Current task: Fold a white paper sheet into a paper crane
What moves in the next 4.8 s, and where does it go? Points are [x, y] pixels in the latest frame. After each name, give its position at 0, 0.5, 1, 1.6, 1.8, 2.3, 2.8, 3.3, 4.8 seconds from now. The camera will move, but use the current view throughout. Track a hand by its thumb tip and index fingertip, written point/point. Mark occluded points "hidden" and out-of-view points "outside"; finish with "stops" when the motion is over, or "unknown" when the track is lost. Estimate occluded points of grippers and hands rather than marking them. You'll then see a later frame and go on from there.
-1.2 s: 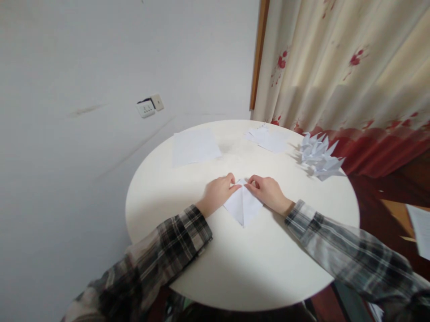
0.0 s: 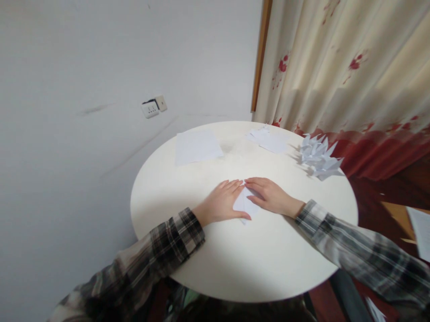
folded white origami paper: [244, 202] [242, 207] [242, 209] [244, 208] [245, 207] [241, 205] [241, 204] [242, 204] [252, 208]
left hand: [251, 217]/[247, 187] [241, 194]/[243, 184] [243, 196]/[244, 188] [242, 201]/[244, 195] [239, 204]/[242, 200] [230, 219]/[237, 216] [224, 233]/[233, 228] [222, 236]/[232, 234] [247, 212]/[250, 197]
right hand: [250, 199]/[244, 187] [251, 199]/[244, 195] [248, 198]/[246, 196] [253, 194]/[246, 188] [253, 194]/[246, 188] [253, 193]/[246, 188] [253, 192]/[246, 187] [255, 193]/[248, 189] [269, 201]/[257, 194]

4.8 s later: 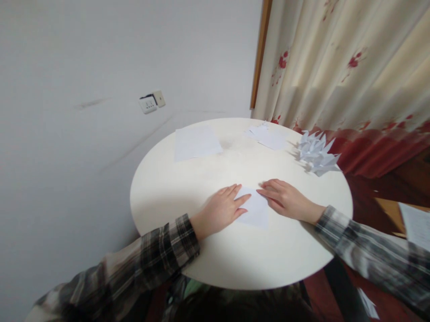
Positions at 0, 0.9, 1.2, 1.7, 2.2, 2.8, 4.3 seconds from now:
folded white origami paper: [252, 207] [251, 207] [251, 208] [245, 197] [244, 198] [244, 197] [241, 193]
left hand: [246, 211]/[250, 196] [246, 209]/[251, 195] [245, 209]/[249, 196] [238, 199]/[242, 184] [238, 199]/[242, 184] [238, 200]/[242, 184] [249, 209]/[257, 198]
right hand: [269, 200]/[257, 193] [253, 194]/[239, 188] [246, 193]/[235, 188] [256, 187]/[245, 182] [256, 188]/[244, 184] [271, 203]/[256, 199] [264, 195]/[249, 195]

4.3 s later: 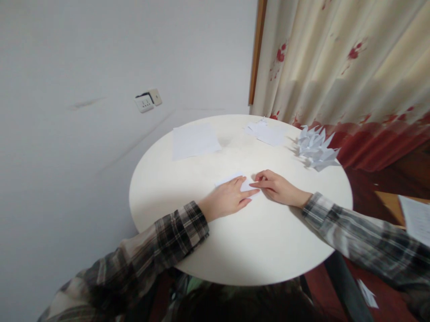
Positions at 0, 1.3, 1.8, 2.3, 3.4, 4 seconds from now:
left hand: [250, 200]/[258, 190] [246, 196]/[251, 172] [240, 202]/[250, 173] [240, 201]/[251, 178] [238, 168]/[240, 159] [250, 182]/[255, 184]
right hand: [264, 187]/[249, 187] [253, 172]/[245, 168] stops

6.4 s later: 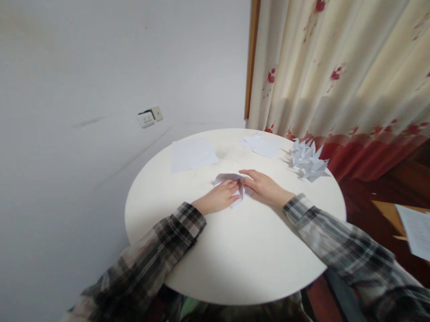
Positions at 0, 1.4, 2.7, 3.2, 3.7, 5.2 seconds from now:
folded white origami paper: [234, 187] [236, 189] [237, 206] stops
left hand: [240, 197]/[242, 189] [242, 205]/[242, 188] [246, 229]/[247, 205] stops
right hand: [248, 187]/[241, 186] [246, 189]/[240, 187] [246, 207]/[244, 207] stops

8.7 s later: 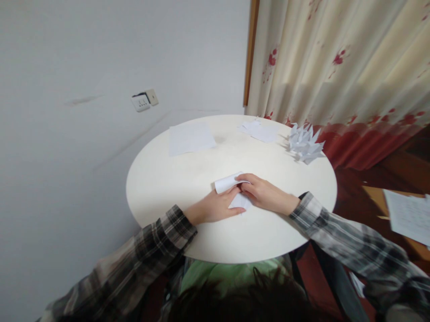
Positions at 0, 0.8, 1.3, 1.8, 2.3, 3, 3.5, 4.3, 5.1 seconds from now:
right hand: [244, 193]/[241, 195] [245, 191]/[241, 187] [248, 187]/[243, 187] [245, 190]/[242, 188] [242, 193]/[242, 190] [243, 191]/[244, 191] [246, 190]/[242, 189] [258, 199]/[249, 196] [258, 211]/[245, 212]

